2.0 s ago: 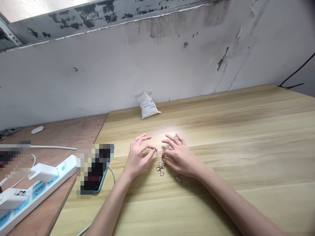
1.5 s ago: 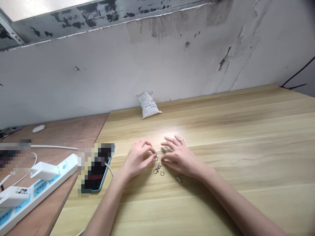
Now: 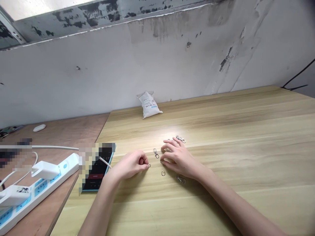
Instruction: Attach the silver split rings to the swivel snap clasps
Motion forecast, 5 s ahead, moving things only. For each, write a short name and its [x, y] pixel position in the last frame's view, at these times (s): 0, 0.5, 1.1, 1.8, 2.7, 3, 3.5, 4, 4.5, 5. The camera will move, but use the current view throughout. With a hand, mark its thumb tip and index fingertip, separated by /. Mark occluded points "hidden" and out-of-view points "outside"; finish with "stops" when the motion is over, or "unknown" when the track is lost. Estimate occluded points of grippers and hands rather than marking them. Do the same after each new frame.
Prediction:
silver swivel snap clasp: [149, 165] [155, 167] [161, 160] hidden [161, 154] stops
silver split ring: hidden [161, 161] [164, 152] [163, 150] hidden hidden [164, 153] [163, 152] hidden hidden
left hand: [147, 167]/[147, 168] [151, 169]/[152, 170] [163, 155]/[162, 153] [159, 159]/[158, 159] [161, 155]/[163, 156] [161, 155]/[162, 157] [163, 156]/[163, 155] [163, 153]/[163, 156] [163, 157]/[163, 160] [165, 152]/[163, 156]
right hand: [163, 161]/[163, 162] [163, 159]/[162, 161] [165, 151]/[165, 155] [164, 152]/[165, 156] [164, 155]/[163, 158] [164, 154]/[164, 159] [163, 154]/[165, 158] [164, 153]/[164, 157] [164, 154]/[162, 157] [165, 150]/[162, 153]

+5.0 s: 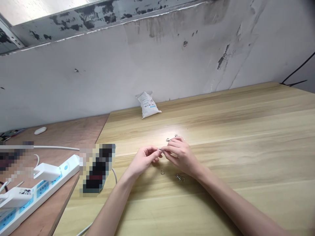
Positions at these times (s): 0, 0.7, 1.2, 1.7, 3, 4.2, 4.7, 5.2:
left hand: [164, 151]/[162, 155] [161, 150]/[159, 152] [160, 150]/[159, 152] [159, 150]/[159, 152] [154, 151]/[155, 153] [158, 152]/[161, 155] stops
right hand: [164, 149]/[161, 153] [164, 150]/[159, 151] [164, 151]/[159, 151] [164, 151]/[159, 151] [164, 149]/[162, 149] [162, 149]/[165, 159] [162, 150]/[165, 159] [164, 149]/[165, 154]

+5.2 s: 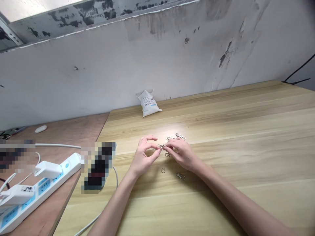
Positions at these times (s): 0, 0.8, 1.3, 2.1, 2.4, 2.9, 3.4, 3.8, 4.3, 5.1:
left hand: [159, 150]/[160, 152] [160, 151]/[160, 154] [161, 152]/[167, 152] [154, 147]/[157, 149] [156, 148]/[158, 149] [155, 149]/[158, 150] [154, 148]/[156, 148] [157, 150]/[160, 151] [158, 154]/[160, 155] [158, 152]/[158, 153]
right hand: [164, 147]/[165, 152] [164, 148]/[169, 156] [169, 149]/[175, 156] [167, 144]/[163, 144] [166, 147]/[162, 147] [165, 148]/[161, 149] [164, 152]/[162, 148] [164, 150]/[165, 153] [163, 152]/[163, 155] [163, 157]/[160, 159]

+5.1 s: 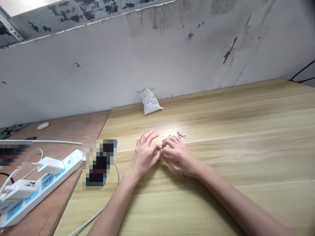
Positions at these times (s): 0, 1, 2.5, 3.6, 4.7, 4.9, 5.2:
left hand: [159, 150]/[159, 151] [158, 148]/[160, 150] [156, 146]/[158, 147] [155, 144]/[158, 145] [165, 170]/[163, 168] stops
right hand: [164, 155]/[162, 157] [165, 149]/[166, 153] [165, 149]/[162, 150] [167, 148]/[166, 152] [189, 172]/[189, 177] [189, 175]/[187, 179] [187, 174]/[184, 177]

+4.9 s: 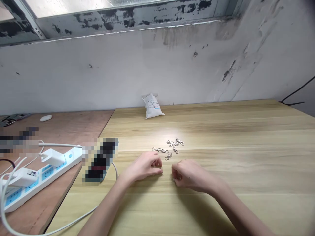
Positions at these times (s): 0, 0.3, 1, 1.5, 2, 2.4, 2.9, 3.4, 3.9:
silver split ring: [162, 170] [164, 170] [166, 165] [167, 164] [165, 161] [164, 155] stops
silver swivel snap clasp: [174, 180] [173, 178] [167, 162] [168, 162] [167, 160] [167, 155] [169, 153] stops
left hand: [162, 171]/[160, 169] [163, 171]/[161, 168] [164, 164]/[163, 167] [165, 164]/[165, 166] [162, 159]/[163, 161] [162, 156]/[163, 157] [163, 156]/[164, 158] stops
right hand: [184, 179]/[181, 182] [182, 178]/[179, 180] [173, 165]/[171, 166] [171, 163]/[171, 166] [170, 162]/[170, 163] [170, 157]/[169, 161] [174, 153]/[170, 153] [173, 154]/[171, 155] [174, 154]/[172, 156]

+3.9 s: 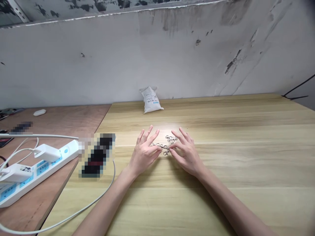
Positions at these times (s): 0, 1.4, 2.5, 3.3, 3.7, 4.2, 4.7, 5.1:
silver swivel snap clasp: [167, 149] [166, 152] [165, 150] [165, 153] [164, 153] [163, 152] [164, 152] [160, 151]
left hand: [161, 149]/[161, 152] [163, 150]/[164, 152] [161, 148]/[161, 151] [164, 155]/[167, 153] [161, 151]/[164, 152] [160, 149]/[163, 150] [160, 148]/[163, 150] [157, 145]/[160, 147]
right hand: [172, 149]/[170, 151] [166, 154]/[163, 149] [167, 151]/[164, 153] [167, 150]/[167, 154] [166, 149]/[166, 152] [165, 153]/[162, 150] [167, 150]/[164, 153] [166, 150]/[164, 150]

